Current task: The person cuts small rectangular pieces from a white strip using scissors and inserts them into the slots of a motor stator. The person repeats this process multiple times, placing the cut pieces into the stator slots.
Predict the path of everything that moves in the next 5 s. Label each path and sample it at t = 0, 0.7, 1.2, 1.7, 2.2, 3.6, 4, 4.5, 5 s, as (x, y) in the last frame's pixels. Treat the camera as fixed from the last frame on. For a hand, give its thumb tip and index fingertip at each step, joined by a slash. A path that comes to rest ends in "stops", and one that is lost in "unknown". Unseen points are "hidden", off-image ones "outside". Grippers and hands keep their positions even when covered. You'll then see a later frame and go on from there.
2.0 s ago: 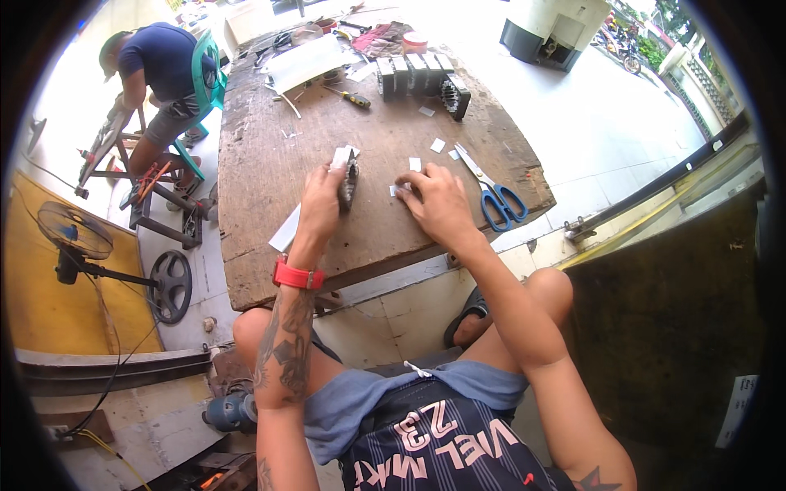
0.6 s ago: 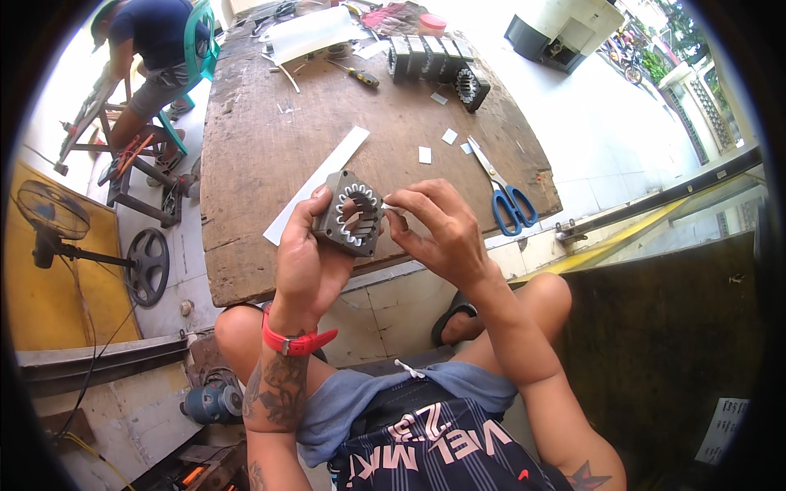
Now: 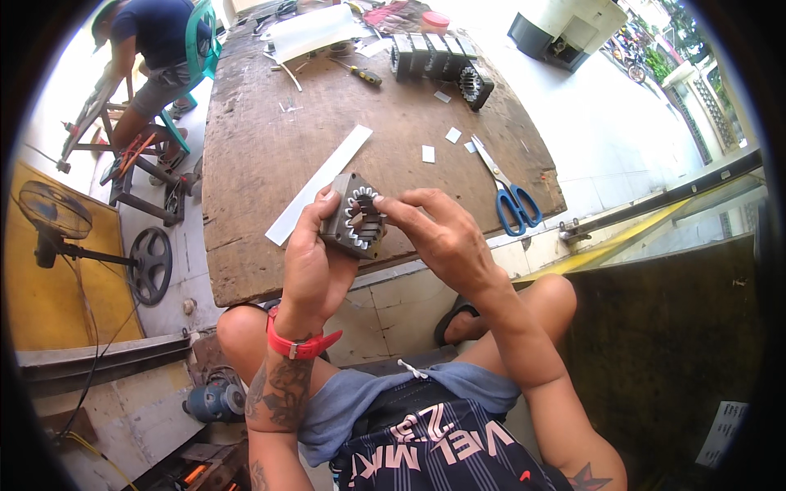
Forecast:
square metal motor stator: (355, 217) (342, 203) (341, 204) (350, 211) (354, 212) (351, 211) (356, 212) (375, 248) (327, 199)
small white rectangular piece: (429, 153) (425, 149) (390, 202) hidden hidden hidden hidden hidden hidden
left hand: (324, 195)/(355, 180) (295, 184)/(345, 164) (292, 184)/(339, 162) (307, 189)/(345, 166) (310, 190)/(350, 169) (309, 189)/(343, 165) (318, 183)/(355, 163) (359, 196)/(375, 180) (277, 170)/(332, 156)
right hand: (400, 223)/(384, 204) (427, 154)/(433, 142) (388, 217)/(389, 192) (391, 219)/(377, 205) (391, 221)/(375, 198) (375, 207)/(383, 182) (392, 186)/(388, 180) (391, 283)/(370, 236) (406, 173)/(411, 158)

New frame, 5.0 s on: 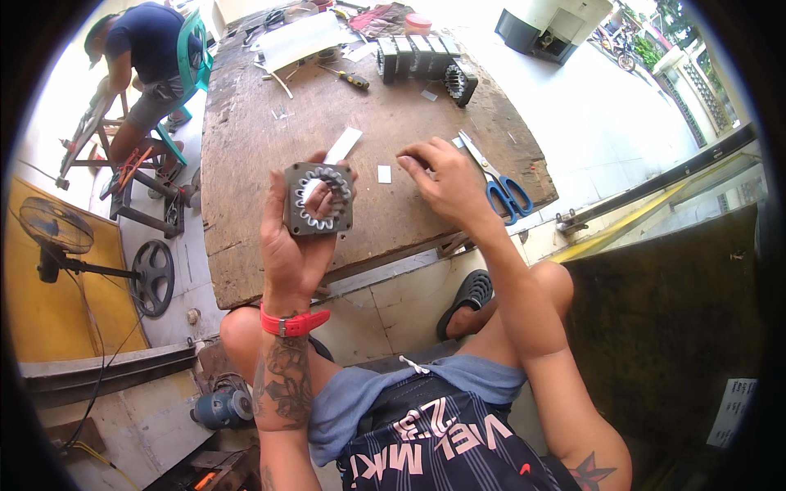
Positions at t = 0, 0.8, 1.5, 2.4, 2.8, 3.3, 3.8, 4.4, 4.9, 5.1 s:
square metal motor stator: (321, 199) (339, 203) (338, 205) (311, 195) (322, 200) (344, 209) (340, 209) (336, 208) (339, 207) (286, 176)
small white rectangular piece: (384, 173) (378, 194) (368, 195) hidden hidden hidden hidden hidden hidden hidden
small white rectangular piece: (458, 142) (458, 142) (458, 142) (393, 193) (394, 220) (378, 206) hidden hidden hidden hidden
left hand: (272, 173)/(324, 158) (295, 190)/(324, 159) (291, 192)/(321, 158) (255, 186)/(305, 155) (270, 187)/(316, 156) (299, 195)/(333, 160) (292, 196)/(328, 161) (286, 196)/(321, 159) (291, 185)/(328, 156) (295, 167)/(286, 135)
right hand: (396, 171)/(400, 157) (377, 204)/(376, 181) (371, 205)/(365, 182) (395, 223)/(398, 203) (398, 230)/(395, 215) (378, 215)/(380, 199) (388, 218)/(365, 199) (370, 224)/(372, 193) (380, 218)/(380, 196) (467, 172)/(472, 165)

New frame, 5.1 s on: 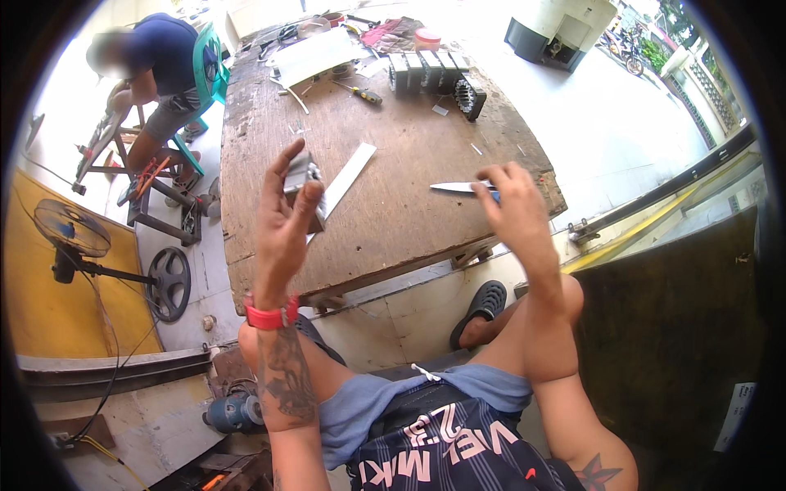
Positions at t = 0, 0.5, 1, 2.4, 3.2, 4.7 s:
square metal motor stator: (305, 190) (292, 173) (292, 173) (292, 173) (292, 173) (311, 193)
blue-handled scissors: (481, 189) (492, 187) (505, 192) (392, 267) (393, 268) (493, 176)
long white strip: (340, 188) (340, 188) (298, 165) (286, 249) (291, 247) (263, 204)
left hand: (313, 182)/(304, 151) (295, 174)/(272, 139) (314, 220)/(305, 211) (332, 217)/(327, 201) (336, 218)/(331, 202) (271, 193)/(310, 175)
right hand: (477, 185)/(482, 178) (506, 198)/(498, 182) (515, 207)/(508, 180) (376, 289)/(389, 271) (376, 286)/(389, 274) (416, 181)/(414, 170)

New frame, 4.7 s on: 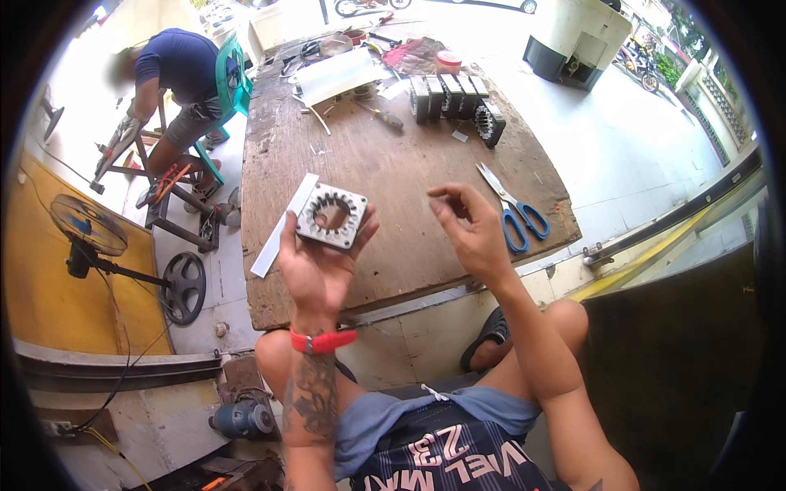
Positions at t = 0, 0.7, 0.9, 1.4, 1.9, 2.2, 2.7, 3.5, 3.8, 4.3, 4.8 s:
square metal motor stator: (332, 217) (338, 227) (332, 220) (350, 240) (354, 244) (360, 245) (356, 246) (345, 241) (357, 247) (382, 243) (414, 104)
small white rectangular piece: hidden (400, 271) (401, 279) (404, 249) (408, 245) (393, 246) hidden hidden hidden hidden hidden
left hand: (292, 215)/(330, 198) (292, 229)/(323, 205) (279, 220)/(319, 198) (291, 225)/(353, 206) (295, 230)/(357, 208) (303, 233)/(361, 209) (303, 238)/(352, 210) (287, 225)/(349, 199) (323, 226)/(360, 203) (341, 226)/(385, 202) (324, 216)/(307, 193)
right hand: (434, 210)/(433, 198) (413, 260)/(409, 248) (414, 297)/(411, 284) (413, 259)/(407, 239) (408, 253)/(408, 236) (395, 255)/(396, 238) (392, 259)/(379, 240) (378, 281)/(382, 235) (381, 298)/(363, 255) (372, 286)/(396, 199) (406, 138)/(404, 74)

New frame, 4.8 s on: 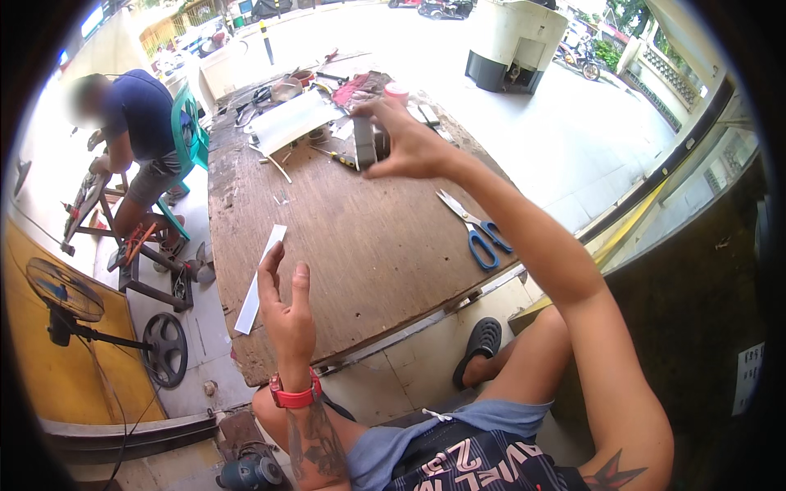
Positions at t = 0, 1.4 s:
right hand: (366, 178)/(357, 114) (605, 268)/(610, 248)

